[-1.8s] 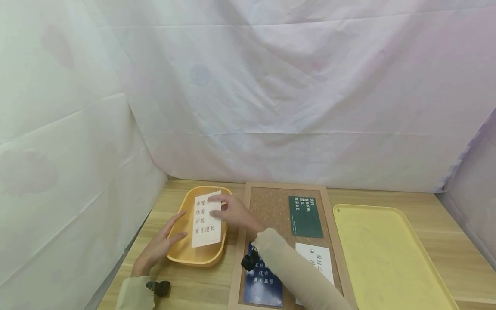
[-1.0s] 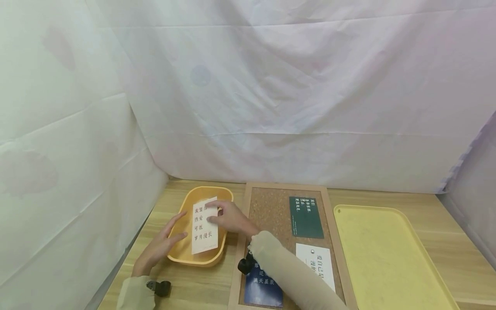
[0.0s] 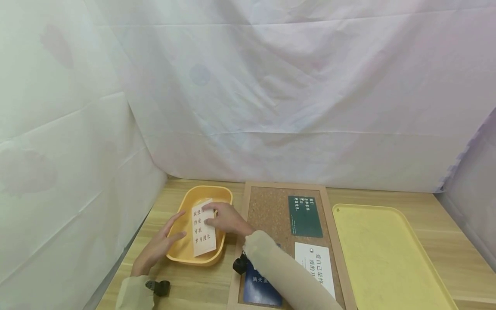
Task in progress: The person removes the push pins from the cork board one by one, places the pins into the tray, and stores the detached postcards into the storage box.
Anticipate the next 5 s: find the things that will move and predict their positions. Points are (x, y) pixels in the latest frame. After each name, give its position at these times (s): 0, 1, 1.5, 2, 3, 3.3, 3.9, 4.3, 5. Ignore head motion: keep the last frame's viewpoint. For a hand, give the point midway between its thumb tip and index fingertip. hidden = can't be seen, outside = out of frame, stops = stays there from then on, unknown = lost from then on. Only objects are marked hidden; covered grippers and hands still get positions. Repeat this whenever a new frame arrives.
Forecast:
right hand: (203, 217) (202, 217) (203, 217) (203, 217) (206, 214) (206, 213) (205, 213) (210, 208) (226, 203)

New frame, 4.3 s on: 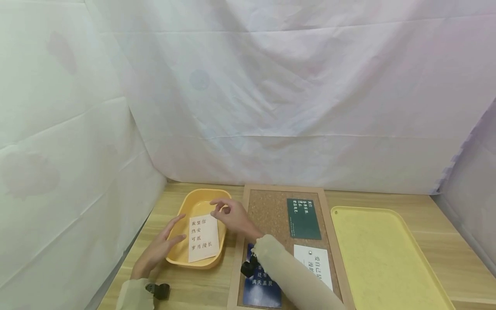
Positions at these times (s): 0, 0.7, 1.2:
right hand: (210, 210) (226, 205) (238, 202)

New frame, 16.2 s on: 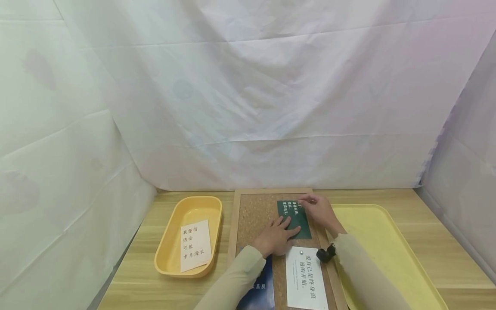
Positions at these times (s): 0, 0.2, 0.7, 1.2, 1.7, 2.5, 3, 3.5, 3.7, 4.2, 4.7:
small metal push pin: (298, 201) (302, 200) (309, 200) (316, 201) (322, 203) (332, 209) stops
right hand: (301, 202) (305, 202) (312, 202) (319, 202) (324, 203) (334, 212) (336, 215) stops

